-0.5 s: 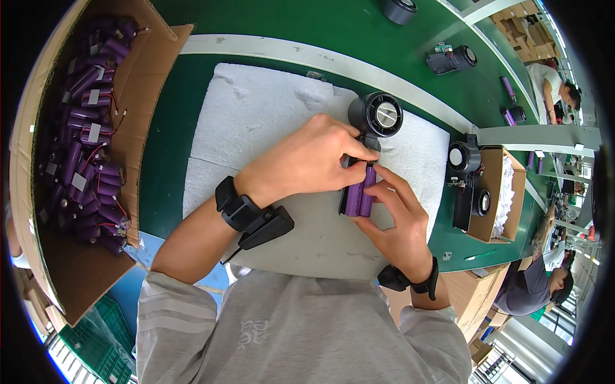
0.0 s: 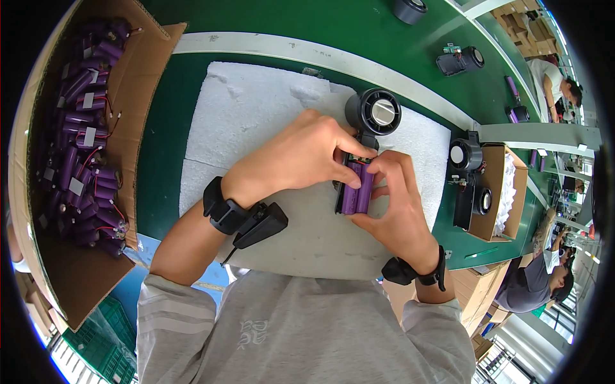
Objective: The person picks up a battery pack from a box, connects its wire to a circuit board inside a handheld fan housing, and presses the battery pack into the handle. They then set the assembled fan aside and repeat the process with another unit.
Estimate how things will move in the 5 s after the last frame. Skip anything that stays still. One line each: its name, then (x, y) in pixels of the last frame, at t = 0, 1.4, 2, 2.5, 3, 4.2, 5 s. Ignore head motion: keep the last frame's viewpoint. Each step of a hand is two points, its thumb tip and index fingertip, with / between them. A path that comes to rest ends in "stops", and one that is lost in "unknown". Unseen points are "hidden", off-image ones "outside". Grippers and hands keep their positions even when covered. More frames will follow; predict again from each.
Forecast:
black handheld fan with purple battery fitted: (366, 152) (393, 6) stops
black handheld fan housing with circuit board: (459, 60) (484, 82) (371, 159) (365, 154) (362, 158) (376, 151) (374, 152)
purple battery pack with red wire: hidden hidden hidden hidden (381, 194) (377, 182) (372, 186)
left hand: (352, 180)/(366, 156) (307, 55)/(298, 31) (145, 105)/(136, 97) (118, 105)/(122, 99) (395, 158)/(398, 144) (339, 165)/(353, 155) (346, 172)/(348, 159)
right hand: (353, 213)/(367, 169) (462, 78)/(467, 79) (357, 181)/(358, 168) (365, 165)/(366, 157) (357, 177)/(375, 160) (364, 170)/(378, 162) (356, 176)/(372, 170)

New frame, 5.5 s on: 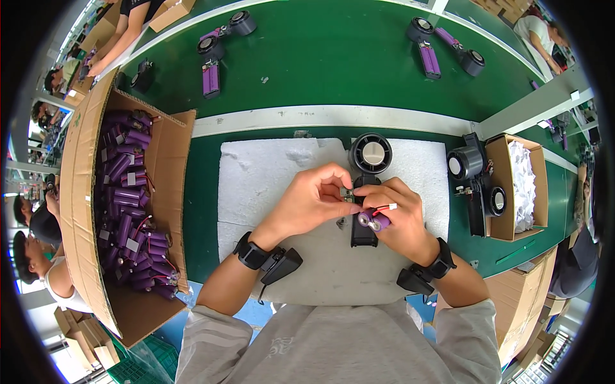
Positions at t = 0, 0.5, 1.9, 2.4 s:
purple battery pack with red wire: (375, 220) (376, 215) (390, 219) (391, 216)
left hand: (353, 211)/(346, 191) (354, 209)/(347, 190) (353, 215)/(356, 206) (356, 208)/(358, 204)
right hand: (361, 210)/(366, 204) (362, 211)/(368, 204) (366, 226)/(376, 211) (367, 219)/(372, 209)

